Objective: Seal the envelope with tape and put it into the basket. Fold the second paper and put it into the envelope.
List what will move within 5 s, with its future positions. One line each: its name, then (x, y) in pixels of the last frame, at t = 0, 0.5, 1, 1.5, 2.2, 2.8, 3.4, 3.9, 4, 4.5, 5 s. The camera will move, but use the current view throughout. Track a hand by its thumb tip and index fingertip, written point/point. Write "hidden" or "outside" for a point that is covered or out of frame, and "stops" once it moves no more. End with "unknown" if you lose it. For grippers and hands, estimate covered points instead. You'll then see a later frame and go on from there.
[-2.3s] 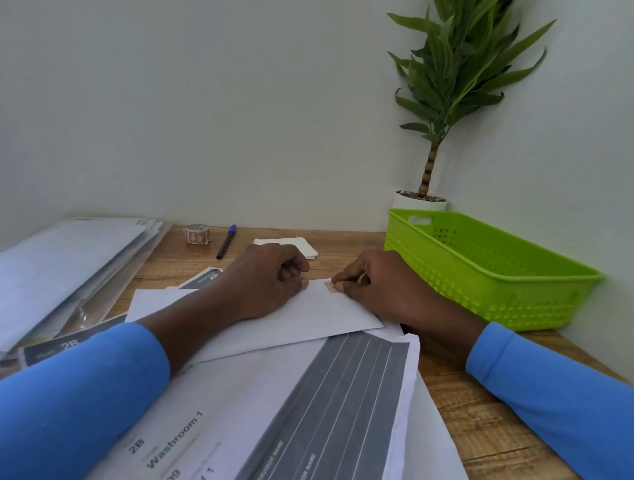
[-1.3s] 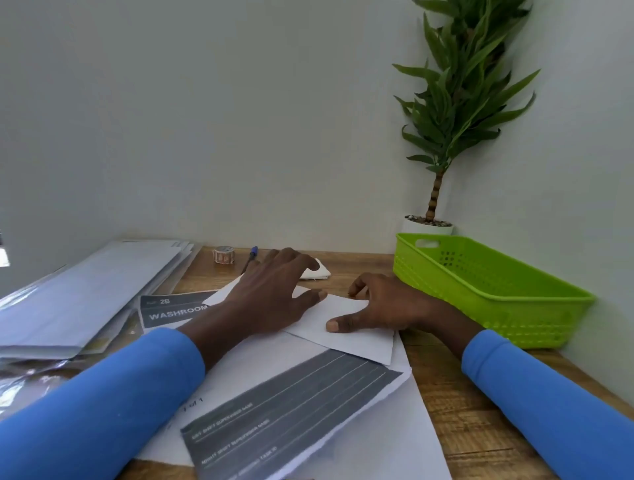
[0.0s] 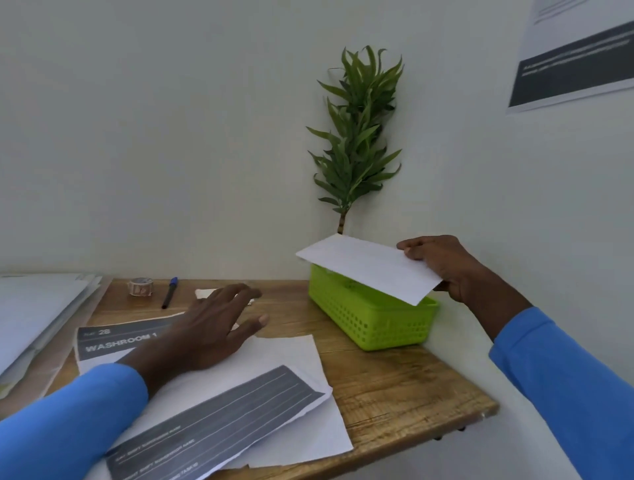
white envelope: (369, 267) (384, 295) (380, 299) stops
paper with dark gray bands and WS 09 print: (188, 391) (188, 391) (188, 391) (202, 376) (199, 355) (206, 368) (207, 364) (211, 338) (210, 322) (211, 323) (222, 328)
left hand: (262, 315)/(261, 296) (262, 325)/(261, 307) (260, 316)/(253, 309) (199, 312)/(187, 296) (189, 302)/(195, 296) (234, 326)/(227, 304) (218, 343)/(204, 318) (200, 309)/(206, 283) (194, 295)/(200, 281) (209, 329)/(213, 317) (227, 336)/(208, 310)
right hand: (407, 255)/(398, 249) (411, 279)/(414, 281) (370, 250)/(373, 252) (206, 347)/(213, 324) (281, 258)/(271, 276) (230, 323)/(221, 312) (226, 337)/(231, 322) (237, 313)/(234, 280) (244, 299)/(238, 281) (228, 316)/(219, 305) (223, 336)/(235, 308)

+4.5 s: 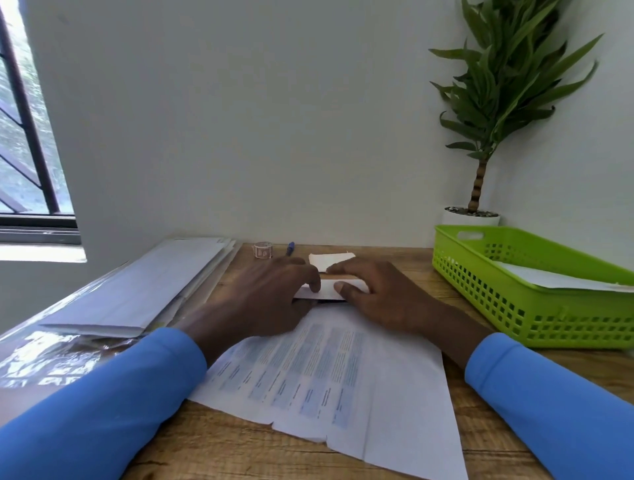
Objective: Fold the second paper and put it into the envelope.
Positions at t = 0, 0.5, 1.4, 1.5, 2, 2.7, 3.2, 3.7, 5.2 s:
paper with dark gray bands and WS 09 print: (312, 290) (327, 296) (307, 298) (305, 298) (317, 288) stops
white envelope with yellow flap strip: (144, 282) (144, 282) (198, 255) (203, 248) (333, 172) (374, 249) (356, 227) (365, 216) (421, 220)
left hand: (316, 295)/(321, 283) (333, 304)/(317, 276) (201, 272)/(183, 262) (194, 259)/(185, 257) (295, 148)/(303, 155) (331, 229)/(320, 189) (296, 199)/(287, 148) (332, 246)/(332, 237) (335, 226)/(357, 221)
right hand: (336, 284)/(327, 271) (331, 304)/(345, 275) (323, 276)/(330, 284) (325, 276)/(332, 284) (365, 216)/(349, 223) (400, 230)/(391, 205) (394, 209)/(376, 178) (388, 193)/(394, 209) (463, 183)/(408, 195)

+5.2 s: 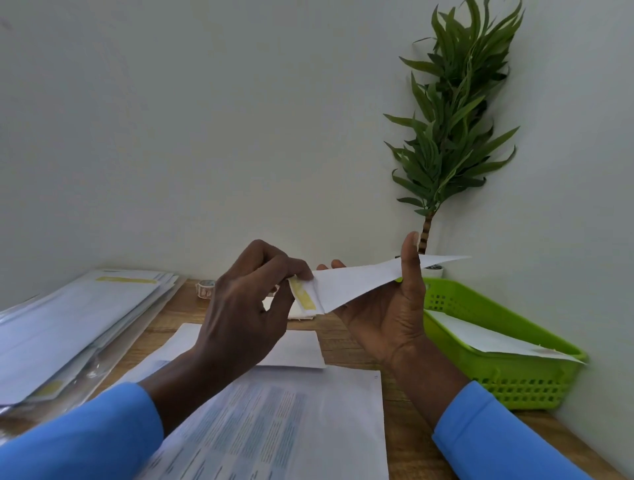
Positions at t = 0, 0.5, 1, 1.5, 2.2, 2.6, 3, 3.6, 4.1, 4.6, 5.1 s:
paper with dark gray bands and WS 09 print: (277, 348) (277, 348) (277, 348) (277, 348) (277, 348) (277, 348) (256, 351) (222, 324) (269, 351) (268, 339) (268, 336)
white envelope with yellow flap strip: (367, 279) (363, 286) (375, 286) (347, 301) (342, 301) (370, 278) (394, 279) (395, 282) (396, 279) (400, 271) (402, 268)
left hand: (283, 277)/(305, 273) (304, 299)/(306, 284) (313, 315)/(332, 294) (367, 415)/(359, 312) (362, 417)/(351, 314) (348, 361)/(352, 316) (283, 351)/(263, 330) (262, 287)/(264, 307) (292, 304)/(283, 335) (281, 294)/(282, 329) (269, 295)/(275, 322)
right hand: (407, 245)/(359, 247) (376, 253)/(331, 269) (411, 245)/(366, 257) (362, 257)/(336, 258) (370, 260)/(337, 264) (381, 246)/(359, 252) (404, 248)/(373, 259) (425, 253)/(381, 258) (420, 255)/(377, 255) (414, 249)/(376, 250) (419, 248)/(377, 251)

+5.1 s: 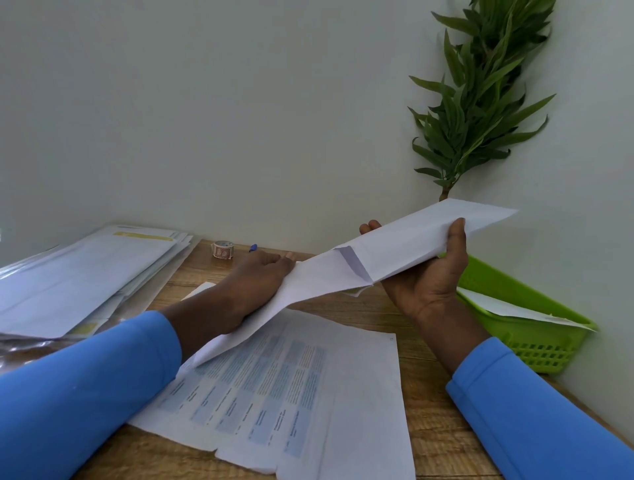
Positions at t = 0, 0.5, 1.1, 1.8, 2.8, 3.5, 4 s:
paper with dark gray bands and WS 09 print: (287, 294) (298, 316) (300, 314) (299, 345) (325, 315) (311, 315) (329, 306)
white envelope with yellow flap strip: (421, 236) (411, 240) (431, 234) (412, 238) (421, 223) (382, 236) (396, 233)
left hand: (288, 255)/(293, 282) (319, 265)/(304, 299) (313, 254)/(310, 289) (326, 274)/(321, 282) (310, 291)/(317, 270) (306, 270)/(299, 249) (322, 267)/(312, 255)
right hand: (443, 215)/(396, 219) (439, 221)/(383, 218) (459, 219)/(414, 212) (435, 226)/(378, 223) (398, 233)/(377, 222) (390, 231)/(388, 229) (408, 218)/(362, 221)

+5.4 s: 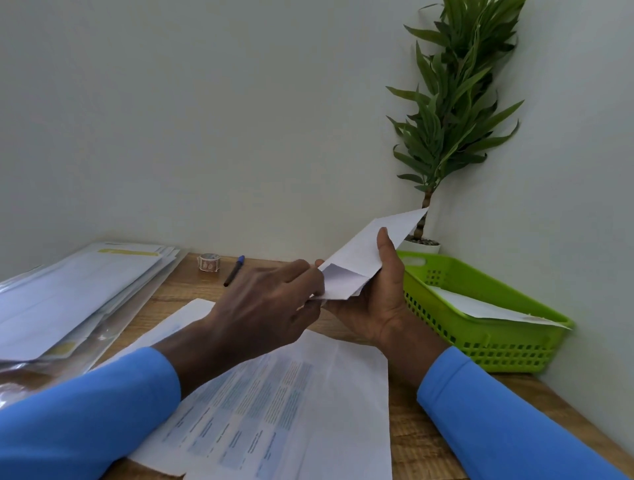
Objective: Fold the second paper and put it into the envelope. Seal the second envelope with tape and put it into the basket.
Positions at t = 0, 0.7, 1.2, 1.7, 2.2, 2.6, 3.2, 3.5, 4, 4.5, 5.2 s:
paper with dark gray bands and WS 09 print: (338, 285) (337, 286) (324, 287) (300, 309) hidden hidden hidden hidden hidden hidden hidden
white envelope with yellow flap strip: (371, 247) (361, 253) (347, 262) (316, 261) (333, 261) (329, 264) (323, 262) (275, 232) (269, 268) (260, 321) (262, 324)
left hand: (318, 292)/(312, 292) (324, 287)/(309, 288) (327, 288)/(308, 249) (290, 283)/(291, 244) (314, 313)/(324, 286) (313, 289)/(310, 279) (294, 266)/(302, 260) (237, 192)/(237, 209) (179, 217)/(183, 250) (207, 283)/(190, 267) (226, 278)/(223, 268)
right hand: (377, 230)/(331, 253) (361, 229)/(322, 258) (353, 232)/(305, 255) (315, 246)/(284, 256) (339, 258)/(324, 262) (328, 272)/(319, 272) (333, 244)/(303, 267) (351, 245)/(345, 257) (357, 262)/(352, 274) (333, 305)/(335, 281) (282, 319)/(275, 299)

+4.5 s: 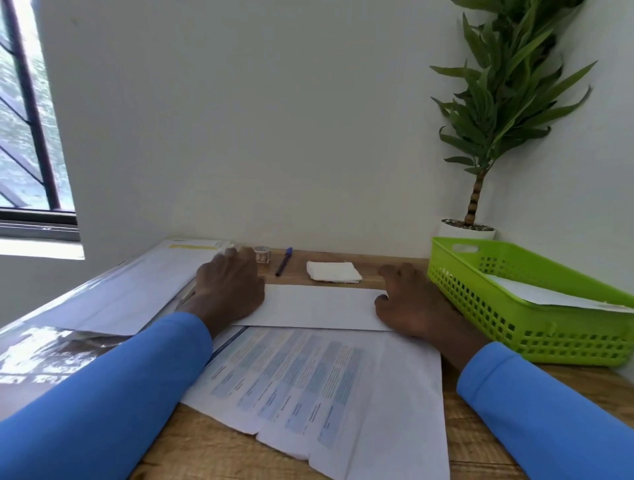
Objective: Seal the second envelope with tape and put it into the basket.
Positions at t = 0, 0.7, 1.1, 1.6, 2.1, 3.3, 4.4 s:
small patterned tape roll: (261, 254) (261, 254) (261, 254) (261, 254) (296, 234) (335, 270) (396, 282)
left hand: (261, 273)/(245, 259) (278, 268)/(274, 259) (291, 271)/(285, 264) (261, 258)/(257, 235) (296, 237)/(279, 245) (325, 279)/(326, 276) (376, 287)/(377, 291)
right hand: (380, 293)/(382, 270) (331, 306)/(324, 287) (297, 312)/(284, 288) (315, 284)/(301, 286) (330, 273)/(322, 250) (337, 256)/(334, 283) (391, 282)/(400, 295)

